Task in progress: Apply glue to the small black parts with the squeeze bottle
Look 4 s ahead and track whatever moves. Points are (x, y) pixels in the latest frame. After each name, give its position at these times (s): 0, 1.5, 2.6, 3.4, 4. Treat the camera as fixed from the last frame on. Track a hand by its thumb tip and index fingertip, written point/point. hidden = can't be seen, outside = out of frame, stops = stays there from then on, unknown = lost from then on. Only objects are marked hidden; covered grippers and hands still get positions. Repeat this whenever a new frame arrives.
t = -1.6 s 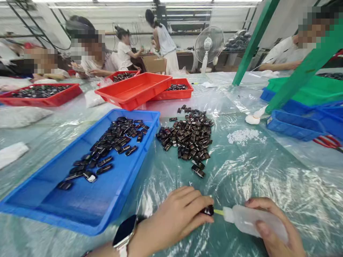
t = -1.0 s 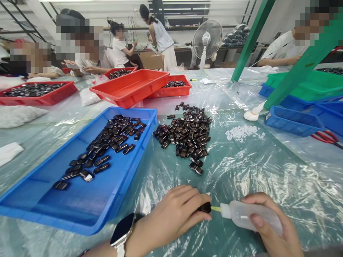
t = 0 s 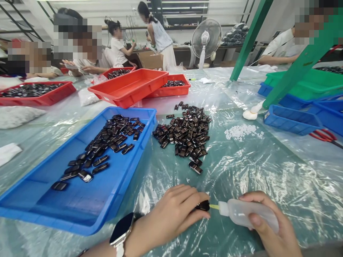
translucent squeeze bottle with yellow nozzle: (249, 215) (251, 212) (251, 211) (265, 172) (242, 163)
small glossy black part: (203, 206) (204, 194) (204, 194) (178, 165) (179, 167)
left hand: (214, 218)/(211, 202) (201, 197)/(210, 189) (200, 199)/(210, 190) (179, 167)/(184, 161) (180, 170)/(184, 163)
right hand: (247, 205)/(241, 205) (246, 203)/(243, 204) (248, 201)/(243, 202) (264, 178)/(258, 167) (200, 188)/(194, 186)

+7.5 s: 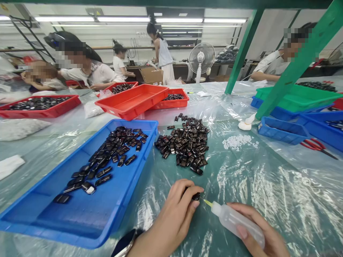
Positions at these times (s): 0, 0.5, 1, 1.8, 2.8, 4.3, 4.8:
small glossy black part: (196, 196) (199, 207) (201, 209) (202, 213) (202, 213) (202, 201) (203, 202)
left hand: (196, 200)/(206, 192) (205, 212)/(211, 202) (209, 218)/(213, 206) (210, 222)/(215, 209) (210, 222)/(215, 209) (198, 204)/(206, 195) (199, 205)/(208, 198)

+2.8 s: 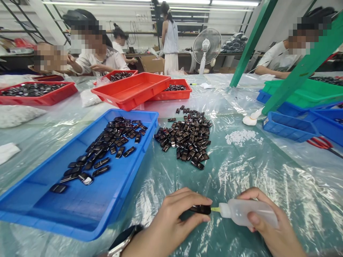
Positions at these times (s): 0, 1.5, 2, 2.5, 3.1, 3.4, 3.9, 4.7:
translucent squeeze bottle with yellow nozzle: (249, 214) (250, 211) (250, 211) (250, 212) (251, 212) (250, 211) (275, 209) (249, 179)
small glossy black part: (202, 209) (202, 196) (203, 198) (203, 199) (204, 199) (204, 198) (190, 178) (190, 180)
left hand: (210, 218)/(216, 205) (197, 199)/(207, 190) (199, 200)/(208, 193) (199, 200)/(209, 193) (198, 201)/(210, 190) (197, 200)/(211, 191) (185, 181)/(195, 172) (188, 182)/(195, 177)
right hand: (246, 205)/(238, 206) (245, 204)/(242, 202) (246, 203)/(242, 203) (246, 204)/(241, 205) (245, 203)/(242, 204) (246, 205)/(243, 202) (279, 204)/(263, 193) (198, 198)/(187, 196)

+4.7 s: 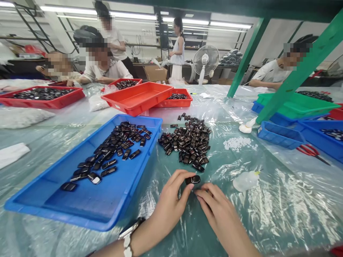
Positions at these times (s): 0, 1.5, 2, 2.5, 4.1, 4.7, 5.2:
translucent squeeze bottle with yellow nozzle: (246, 181) (246, 181) (246, 181) (246, 181) hidden hidden (248, 215)
small glossy black part: hidden hidden (180, 164) (187, 178) (205, 202) (208, 206) (207, 207)
left hand: (191, 182)/(197, 177) (165, 172)/(182, 152) (181, 171)/(179, 172) (185, 178)/(190, 180) (207, 209)/(216, 196) (211, 214)/(216, 200) (210, 214)/(216, 201)

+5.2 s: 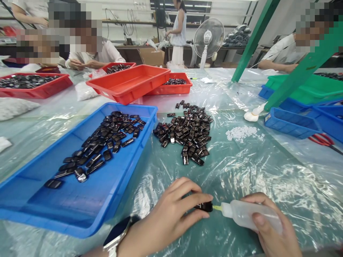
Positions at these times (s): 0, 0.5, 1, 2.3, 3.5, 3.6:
left hand: (208, 215)/(215, 200) (208, 214)/(215, 201) (208, 212)/(212, 204) (200, 204)/(210, 197) stops

